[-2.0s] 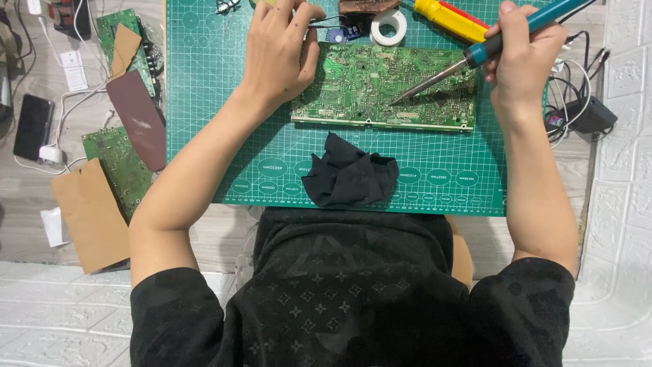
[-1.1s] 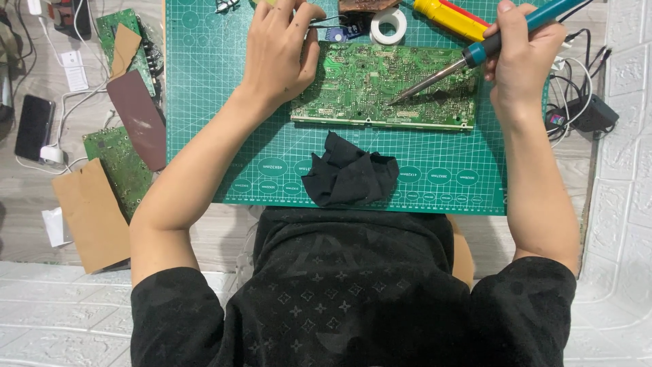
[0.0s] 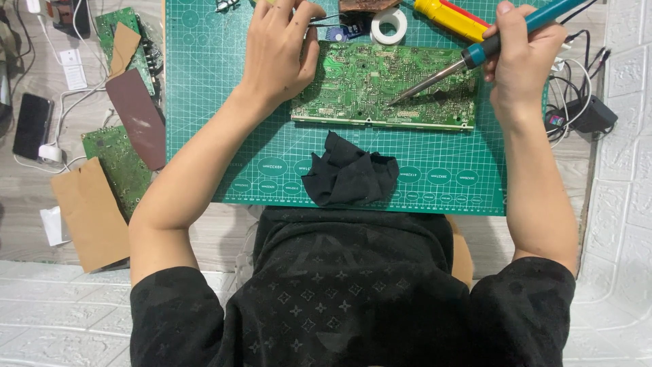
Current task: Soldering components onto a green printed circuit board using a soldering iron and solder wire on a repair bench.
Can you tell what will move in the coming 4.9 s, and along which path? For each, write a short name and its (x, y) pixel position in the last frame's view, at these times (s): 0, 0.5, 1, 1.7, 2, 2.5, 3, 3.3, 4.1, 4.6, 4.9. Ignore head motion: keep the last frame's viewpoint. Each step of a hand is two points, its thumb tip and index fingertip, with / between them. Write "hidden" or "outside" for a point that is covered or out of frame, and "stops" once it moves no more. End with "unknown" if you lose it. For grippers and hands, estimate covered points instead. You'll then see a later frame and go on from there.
teal-handled soldering iron: (480, 52) (484, 51) (488, 50) (495, 49) (498, 48) stops
curved black tweezers: (312, 22) (312, 22) (312, 22) (333, 58) (347, 85) (356, 95) (357, 96) (357, 97) (358, 79) (344, 3) (339, 1)
left hand: (312, 26)/(315, 19) (313, 28)/(315, 19) (312, 29)/(316, 18) (348, 79)/(350, 68) (350, 94)/(352, 83) (363, 95)/(367, 91) (368, 96)/(367, 93) (368, 94)/(364, 94) (365, 76)/(365, 76) (335, 5)/outside (334, 5)/outside
right hand: (505, 5)/(494, 37) (507, 4)/(496, 37) (511, 2)/(501, 33) outside/(508, 33) outside/(511, 35) outside/(515, 31) outside/(511, 33) (523, 1)/(511, 36) outside/(513, 35) outside/(516, 32) (528, 0)/(521, 30)

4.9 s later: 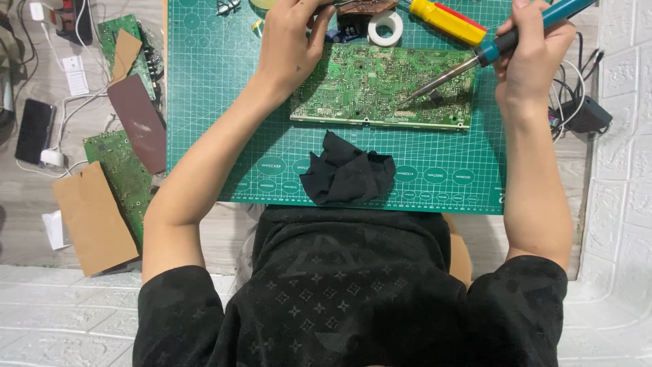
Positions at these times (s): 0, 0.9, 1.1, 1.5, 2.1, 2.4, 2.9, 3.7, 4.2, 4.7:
curved black tweezers: (335, 4) (313, 31) (315, 32) (316, 33) (315, 34) (317, 32) (318, 32) (319, 33) (337, 11) (336, 9)
left hand: (330, 8)/outside (318, 29)/(320, 28) (321, 29)/(322, 27) (322, 31)/(324, 29) (321, 33)/(323, 30) (321, 31)/(324, 30) (323, 31)/(326, 30) (325, 30)/(327, 28) (331, 14)/(339, 5) (329, 12)/(340, 1)
right hand: (518, 1)/(512, 30) (515, 3)/(508, 33) (515, 3)/(510, 32) (515, 3)/(505, 36) (515, 2)/(509, 31) (516, 2)/(505, 34) (516, 3)/(502, 37) (515, 3)/(502, 38) (515, 2)/(502, 36) (516, 2)/(507, 35)

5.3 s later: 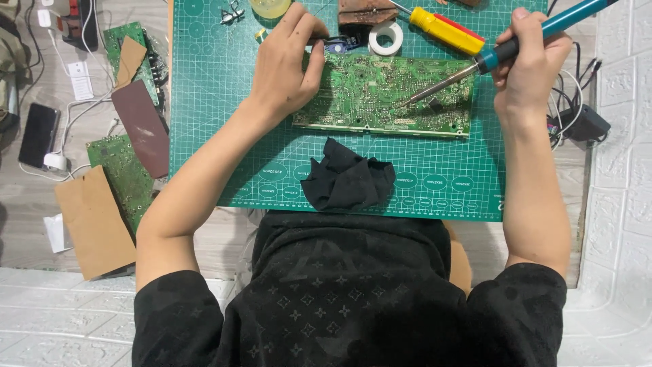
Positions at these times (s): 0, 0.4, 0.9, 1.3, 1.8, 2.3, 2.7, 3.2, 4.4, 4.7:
curved black tweezers: (321, 42) (312, 38) (310, 45) (313, 46) (312, 46) (311, 44) (307, 51) (307, 52) (308, 54) (303, 50)
left hand: (320, 41)/(322, 38) (308, 39)/(309, 40) (309, 45)/(308, 45) (311, 46)/(309, 45) (312, 46)/(310, 45) (311, 44)/(309, 44) (310, 48)/(309, 53) (310, 49)/(307, 55) (311, 47)/(306, 51) (306, 42)/(300, 43)

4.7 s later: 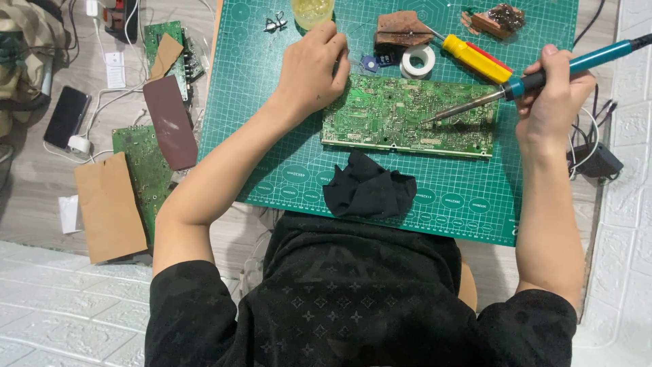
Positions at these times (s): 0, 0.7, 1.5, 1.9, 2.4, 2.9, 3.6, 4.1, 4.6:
teal-handled soldering iron: (521, 87) (519, 86) (519, 87) (519, 87) (519, 88) (520, 84) (504, 81) stops
right hand: (548, 47)/(534, 72) (545, 48)/(535, 74) (543, 49)/(534, 72) (544, 47)/(535, 73) (544, 47)/(535, 75) (546, 48)/(535, 71) (525, 53)/(514, 71) stops

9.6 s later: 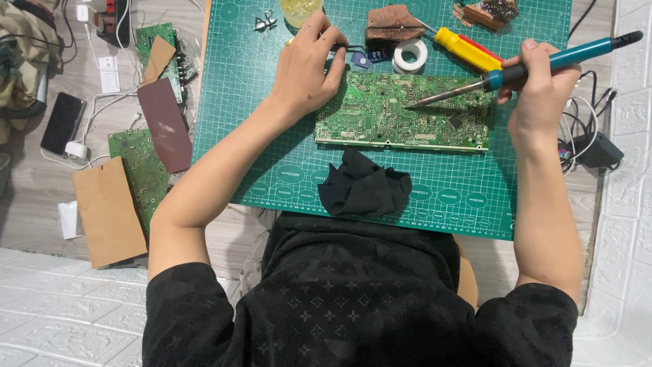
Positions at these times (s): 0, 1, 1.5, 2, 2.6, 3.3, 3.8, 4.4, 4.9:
teal-handled soldering iron: (503, 76) (506, 76) (508, 75) (513, 77) (510, 77) (511, 76) (477, 89) (465, 95) (460, 96)
curved black tweezers: (339, 48) (340, 48) (341, 48) (340, 48) (340, 49) (340, 49) (338, 44) (276, 24) (330, 54)
left hand: (343, 49)/(338, 46) (343, 50)/(337, 45) (342, 49)/(338, 46) (343, 49)/(338, 47) (342, 49)/(338, 47) (343, 49)/(339, 47) (343, 45)/(340, 44) (290, 2)/outside (336, 56)/(332, 49)
right hand: (526, 44)/(515, 67) (530, 42)/(517, 64) (536, 39)/(522, 62) (541, 39)/(528, 63) (536, 40)/(525, 65) (537, 40)/(524, 59) (490, 73)/(481, 79) (479, 77)/(468, 88) (469, 80)/(462, 90)

